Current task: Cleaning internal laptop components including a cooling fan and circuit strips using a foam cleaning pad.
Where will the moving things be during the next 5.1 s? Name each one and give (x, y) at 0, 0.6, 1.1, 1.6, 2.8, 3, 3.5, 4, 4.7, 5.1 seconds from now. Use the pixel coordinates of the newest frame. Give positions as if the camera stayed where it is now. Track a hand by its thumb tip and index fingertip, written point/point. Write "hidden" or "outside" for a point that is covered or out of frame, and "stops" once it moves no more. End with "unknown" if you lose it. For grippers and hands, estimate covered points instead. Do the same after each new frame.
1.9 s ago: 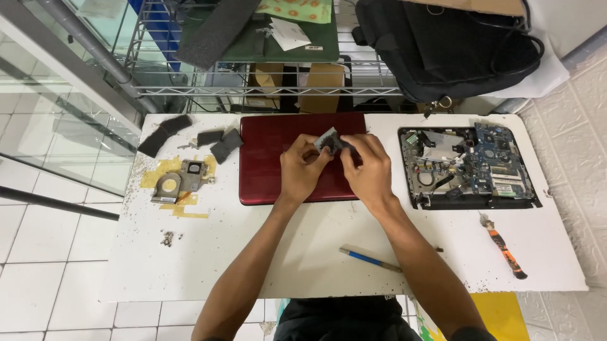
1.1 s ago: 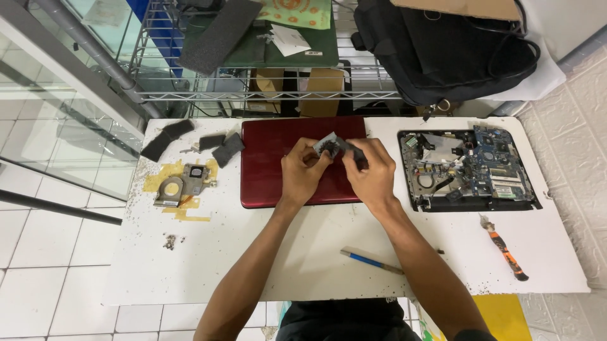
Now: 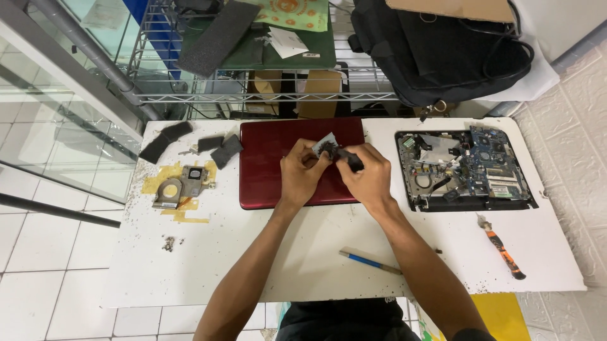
left hand: (326, 154)/(323, 149) (330, 156)/(327, 151) (335, 158)/(328, 153) (331, 158)/(322, 157) (335, 161)/(321, 159) (337, 158)/(325, 149) (329, 154)/(326, 134) (327, 152)/(324, 134) (327, 157)/(321, 132) (324, 155)/(318, 133)

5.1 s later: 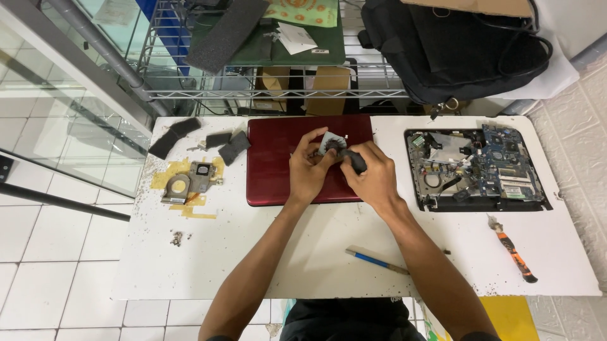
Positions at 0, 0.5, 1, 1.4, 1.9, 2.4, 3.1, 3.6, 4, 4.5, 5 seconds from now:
left hand: (332, 152)/(326, 130) (329, 152)/(326, 131) (332, 152)/(327, 130) (332, 151)/(328, 131) (342, 157)/(338, 136) (341, 156)/(337, 135) (334, 151)/(329, 131) (331, 150)/(326, 130) stops
right hand: (349, 156)/(348, 154) (342, 159)/(342, 155) (352, 153)/(351, 152) (343, 159)/(344, 155) (356, 148)/(354, 143) (350, 150)/(347, 146) (348, 153)/(345, 150) (344, 158)/(343, 157) (345, 158)/(343, 156) (344, 158)/(343, 156) (338, 164)/(335, 161)

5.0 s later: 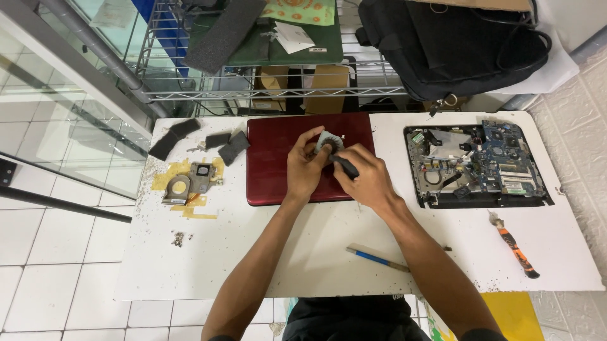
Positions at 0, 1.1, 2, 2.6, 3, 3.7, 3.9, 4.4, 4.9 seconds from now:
dark gray foam cleaning pad: (347, 166) (352, 149) (350, 151) (351, 152) (352, 150) (353, 155) (346, 163) (346, 152) (355, 150)
right hand: (336, 162)/(334, 159) (349, 151)/(338, 143) (348, 152)/(339, 146) (351, 152)/(343, 145) (350, 154)/(341, 149) (349, 156)/(339, 152) (344, 163)/(338, 162) (347, 156)/(336, 149) (354, 150)/(342, 146)

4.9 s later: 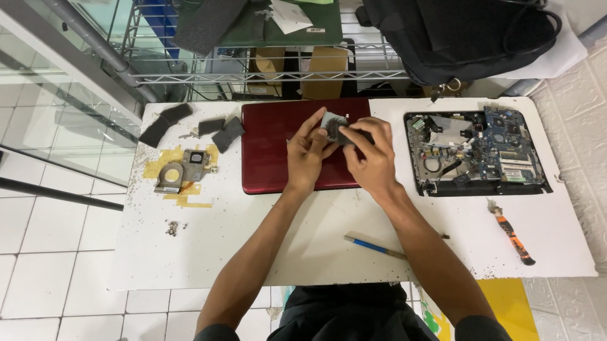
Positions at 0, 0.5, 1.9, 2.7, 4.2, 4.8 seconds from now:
dark gray foam cleaning pad: (355, 136) (360, 137) (356, 136) (366, 129) (356, 139) (351, 143)
left hand: (322, 131)/(324, 110) (326, 132)/(327, 110) (334, 140)/(342, 117) (322, 133)/(327, 111) (328, 133)/(324, 107) (326, 135)/(321, 109)
right hand: (353, 137)/(341, 132) (359, 137)/(347, 131) (354, 138)/(342, 132) (363, 127)/(360, 124) (352, 138)/(339, 135) (350, 139)/(337, 136)

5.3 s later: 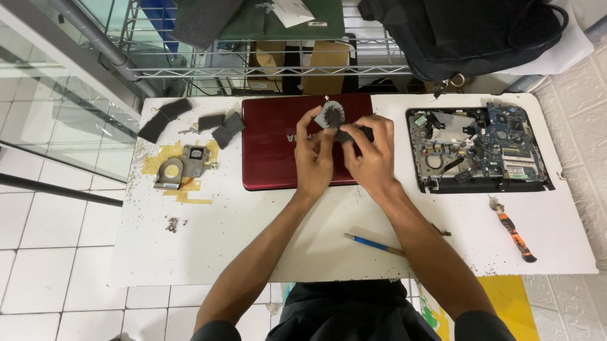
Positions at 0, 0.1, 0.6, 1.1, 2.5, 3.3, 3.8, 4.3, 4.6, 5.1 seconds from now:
small laptop cooling fan: (331, 116) (332, 116) (329, 114) (331, 115) (325, 107) (326, 114) (281, 181) (300, 196) (321, 198) (334, 191)
dark gray foam cleaning pad: (354, 134) (352, 139) (352, 137) (354, 137) (396, 168) (402, 153) (396, 165) (345, 184) (349, 183) (371, 172)
left hand: (327, 133)/(320, 109) (327, 132)/(321, 108) (326, 129)/(317, 105) (328, 131)/(320, 107) (319, 123)/(310, 97) (311, 127)/(321, 114) (269, 191)/(269, 168) (294, 211)/(282, 183) (332, 214)/(305, 169) (347, 204)/(334, 170)
right hand: (352, 133)/(343, 129) (349, 136)/(337, 132) (349, 133)/(338, 129) (350, 133)/(339, 127) (388, 165)/(393, 156) (400, 148)/(403, 140) (391, 164)/(397, 151) (351, 183)/(347, 177) (336, 189)/(341, 183) (369, 174)/(361, 174)

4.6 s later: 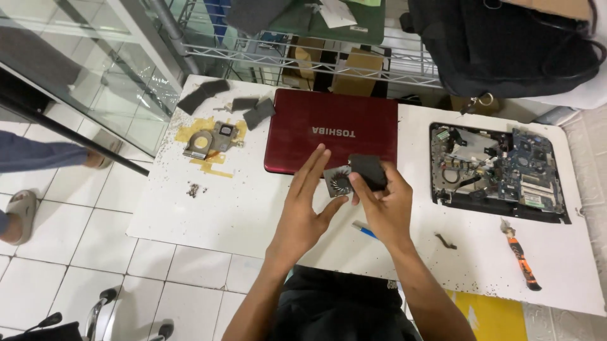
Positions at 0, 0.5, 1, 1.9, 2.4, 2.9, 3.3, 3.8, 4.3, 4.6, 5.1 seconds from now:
small laptop cooling fan: (339, 182) (353, 176) (357, 157) (360, 162) (360, 163) (358, 164) (357, 162) (352, 166) (358, 168) (349, 167) (351, 170)
dark gray foam cleaning pad: (367, 171) (390, 163) (365, 180) (368, 181) (374, 177) (366, 182) (365, 184) (368, 178) (375, 183) (364, 197) (368, 193)
left hand: (347, 197)/(330, 149) (362, 190)/(355, 155) (347, 160)/(353, 134) (350, 171)/(352, 142) (352, 171)/(354, 143) (349, 172)/(352, 145) (349, 172)/(351, 145) (345, 173)/(346, 146) (353, 177)/(353, 150) (345, 173)/(347, 148) (344, 175)/(348, 150)
right hand: (354, 175)/(359, 171) (387, 164)/(380, 164) (371, 180)/(357, 171) (386, 170)/(373, 164) (385, 175)/(372, 174) (384, 178)/(368, 170) (380, 181)/(364, 172) (378, 178)/(363, 169) (376, 183)/(360, 171) (377, 187)/(362, 176) (381, 185)/(366, 176)

